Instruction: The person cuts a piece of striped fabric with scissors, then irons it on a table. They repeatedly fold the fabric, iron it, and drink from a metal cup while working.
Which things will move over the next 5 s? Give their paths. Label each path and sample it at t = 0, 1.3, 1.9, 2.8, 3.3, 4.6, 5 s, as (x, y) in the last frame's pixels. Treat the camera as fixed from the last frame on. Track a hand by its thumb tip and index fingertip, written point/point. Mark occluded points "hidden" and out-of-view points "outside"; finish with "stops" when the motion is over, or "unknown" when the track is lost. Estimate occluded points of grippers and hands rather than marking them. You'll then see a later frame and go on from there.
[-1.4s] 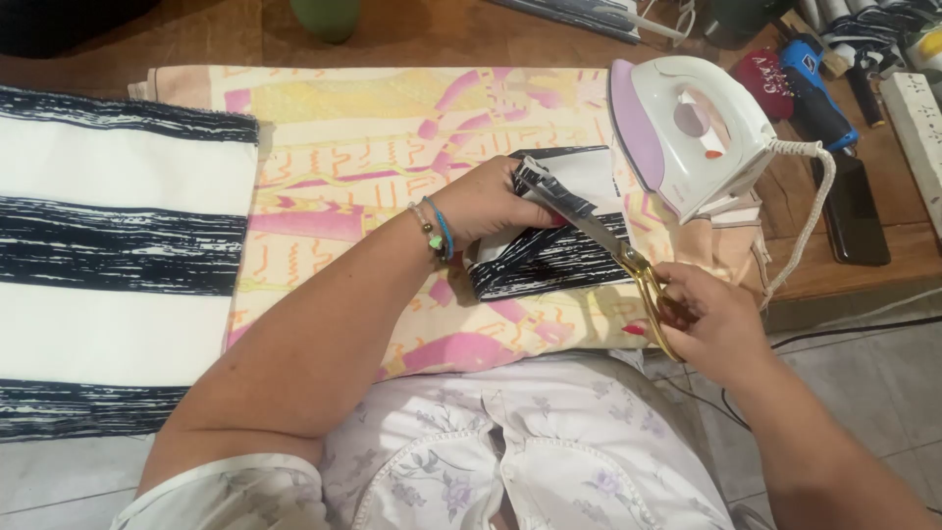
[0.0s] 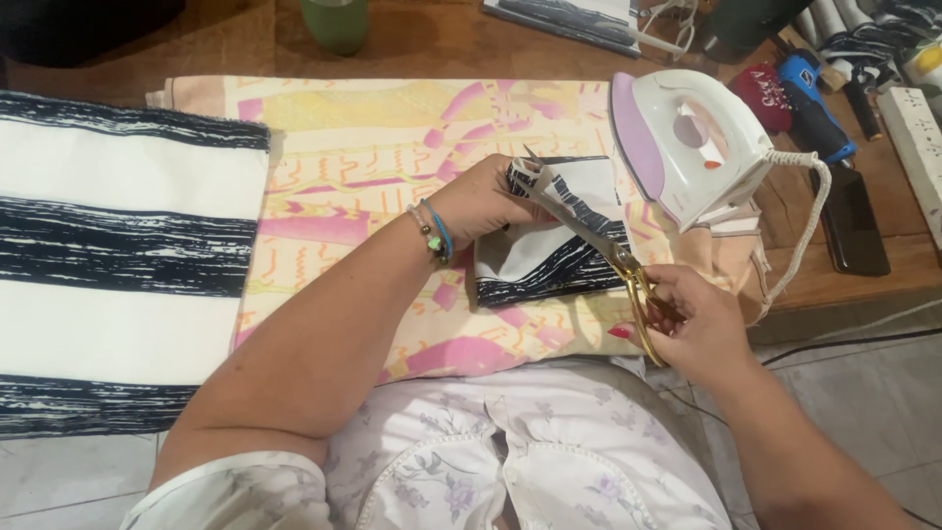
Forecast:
left hand: (570, 226)/(574, 196) (567, 223)/(571, 204) (569, 230)/(572, 211) (559, 205)/(557, 183) (560, 212)/(557, 190) (571, 219)/(568, 200) (571, 218)/(571, 196)
right hand: (617, 330)/(644, 272) (620, 332)/(649, 270) (616, 334)/(642, 272) (612, 323)/(641, 265) (607, 322)/(636, 265) (601, 317)/(634, 257) (603, 314)/(635, 258)

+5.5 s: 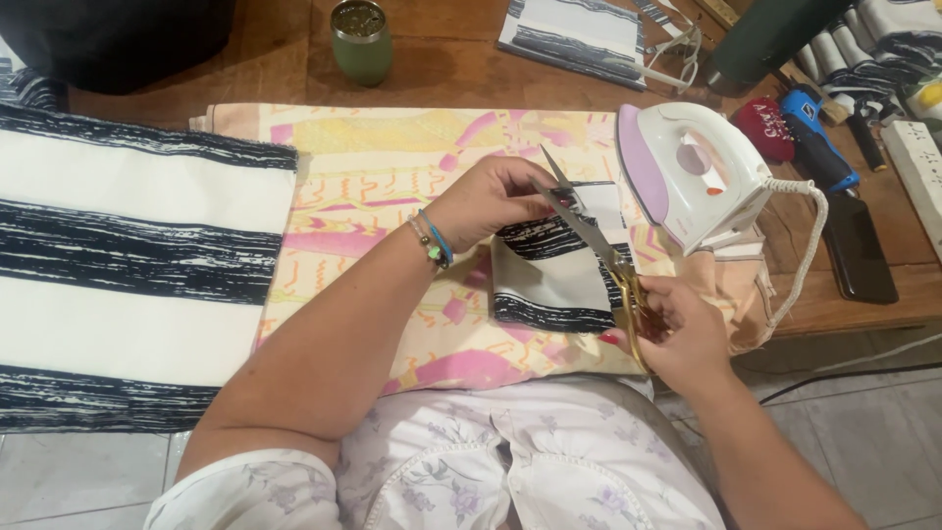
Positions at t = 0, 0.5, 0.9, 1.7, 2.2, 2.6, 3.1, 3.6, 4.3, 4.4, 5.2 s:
gold-handled scissors: (617, 266) (618, 260) (610, 254) (619, 247) (864, 270) (811, 280) (806, 235) stops
narrow striped fabric strip: (555, 261) (559, 260) (559, 261) (558, 265) (553, 267) (559, 270) (560, 273) (560, 273) (525, 260) (505, 253) (495, 231)
left hand: (561, 213)/(564, 197) (560, 200)/(565, 194) (569, 213)/(575, 212) (570, 224)/(576, 227) (546, 253)/(564, 207) (543, 222)/(547, 226) (529, 297)/(521, 302) (516, 341)/(535, 276) (442, 260)/(452, 243) (388, 212)/(407, 191) (578, 272)/(594, 227)
right hand: (615, 333)/(647, 277) (615, 323)/(648, 273) (598, 317)/(634, 262) (612, 317)/(641, 266) (807, 285)/(857, 276) (787, 311)/(808, 304) (883, 236)/(894, 220) (841, 55)/(801, 62) (630, 309)/(623, 273) (624, 314)/(623, 286) (869, 269)/(861, 263)

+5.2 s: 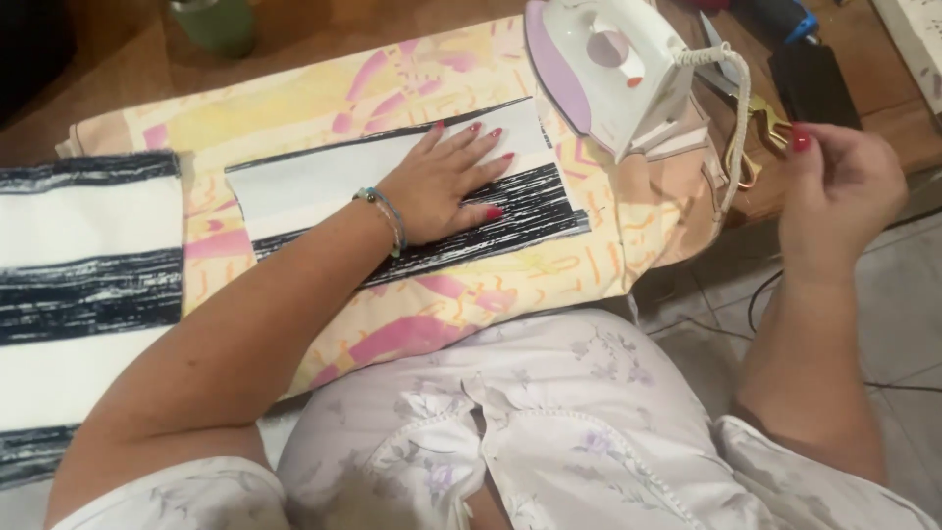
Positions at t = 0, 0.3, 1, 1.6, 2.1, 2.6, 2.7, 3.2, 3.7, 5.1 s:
gold-handled scissors: (748, 103) (748, 103) (755, 102) (756, 118) (754, 122) (762, 131) (760, 130) (766, 157) (808, 263) (611, 284)
left hand: (498, 212)/(511, 157) (481, 108)/(464, 115) (551, 222)/(526, 233) (511, 253)/(536, 246) (509, 256)/(536, 245) (523, 216)/(553, 216) (515, 203)/(541, 180) (511, 248)/(551, 216) (511, 240)/(548, 231) (513, 238)/(539, 230)
right hand: (809, 136)/(799, 130) (783, 152)/(771, 147) (772, 137)/(768, 120) (761, 172)/(780, 145) (750, 180)/(768, 154) (764, 207)/(784, 163) (763, 211)/(786, 164) (754, 237)/(792, 172) (780, 310)/(772, 287) (617, 345)/(616, 326)

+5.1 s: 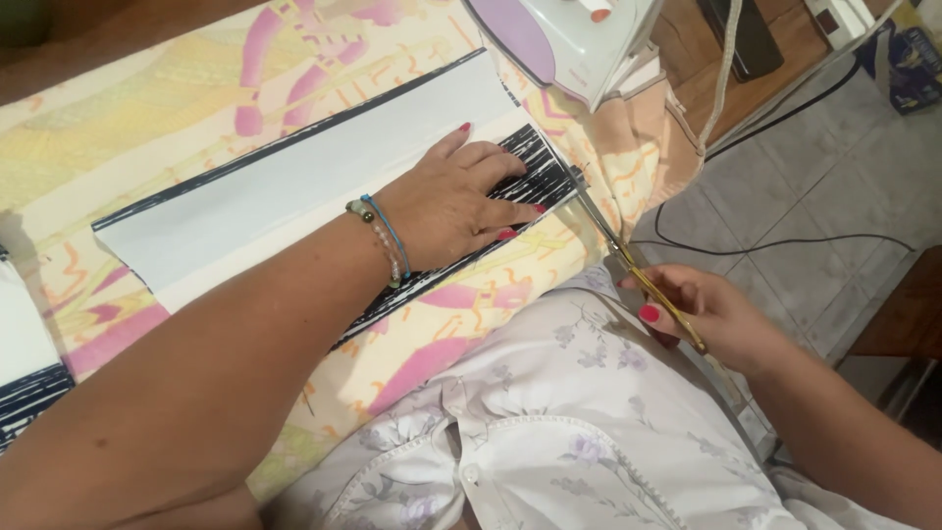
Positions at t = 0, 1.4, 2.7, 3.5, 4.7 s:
gold-handled scissors: (624, 256) (612, 249) (593, 214) (583, 199) (567, 172)
right hand: (640, 314)/(621, 291) (616, 308)/(620, 303) (597, 271)/(604, 276) (590, 247)/(603, 256) (571, 200)/(592, 226)

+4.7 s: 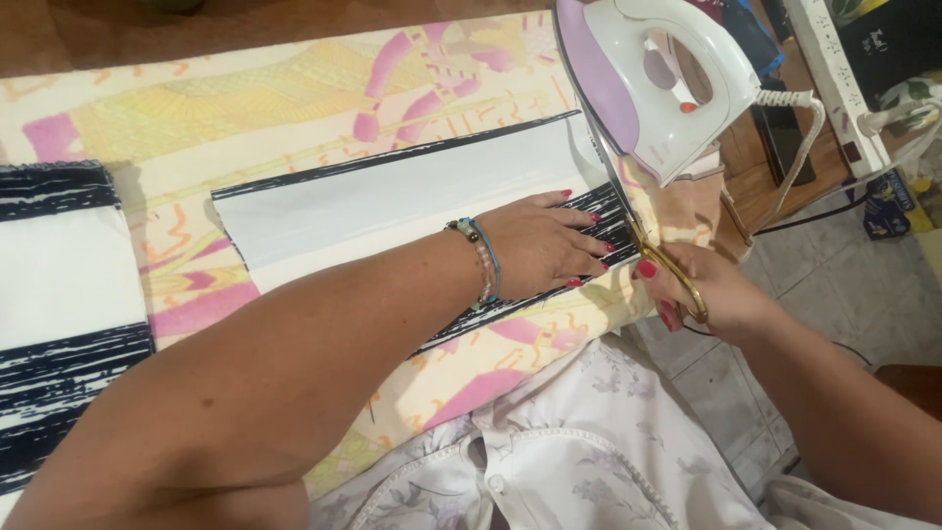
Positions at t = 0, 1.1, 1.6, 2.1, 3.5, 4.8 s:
gold-handled scissors: (637, 236) (631, 211) (630, 201) (623, 191) (894, 222) (788, 150)
left hand: (576, 278)/(603, 266) (578, 280)/(597, 268) (580, 280)/(605, 268) (578, 279)/(605, 268) (597, 274)/(626, 229) outside
right hand: (639, 262)/(649, 289) (636, 229)/(652, 269) (634, 225)/(653, 259) (624, 219)/(649, 249) (815, 239)/(857, 232) (859, 201)/(872, 198)

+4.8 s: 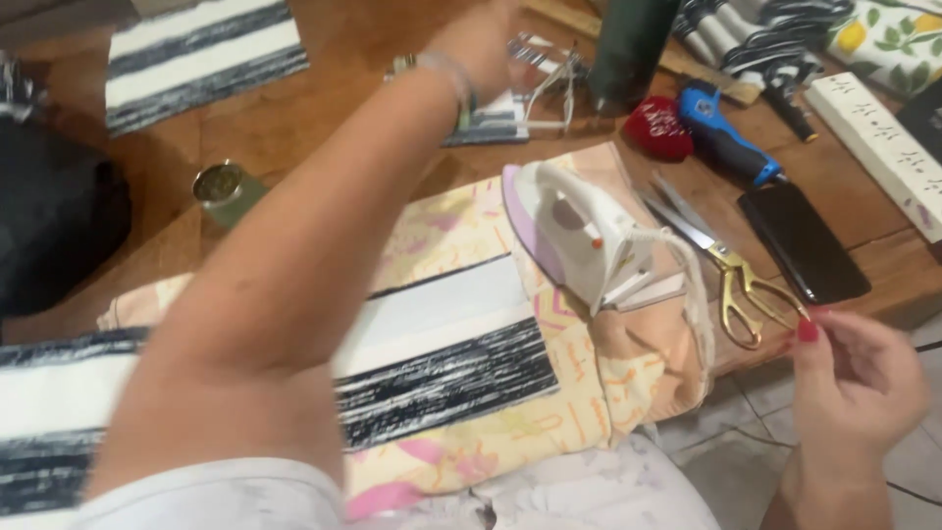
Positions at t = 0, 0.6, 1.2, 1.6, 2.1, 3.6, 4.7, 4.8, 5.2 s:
narrow striped fabric strip: (434, 350) (422, 337) (345, 54) (248, 114) (248, 114) (248, 114) hidden hidden hidden
large striped fabric panel: (56, 434) (56, 434) (56, 434) (56, 434) (56, 434) outside outside outside outside
left hand: (538, 85)/(523, 26) (391, 313)/(384, 285) (339, 27)/(332, 36) (293, 522)/(315, 452) (169, 395)/(178, 382) (186, 328)/(180, 341) (181, 330)/(174, 335) (179, 329)/(174, 336) (162, 340)/(166, 344)
right hand: (808, 318)/(826, 315) (521, 403)/(518, 392) (539, 426)/(534, 417) (539, 395)/(537, 382) (536, 384)/(540, 377) (538, 399)/(538, 390) (534, 398)/(533, 390) (534, 399)/(532, 391) (516, 393)/(517, 386)

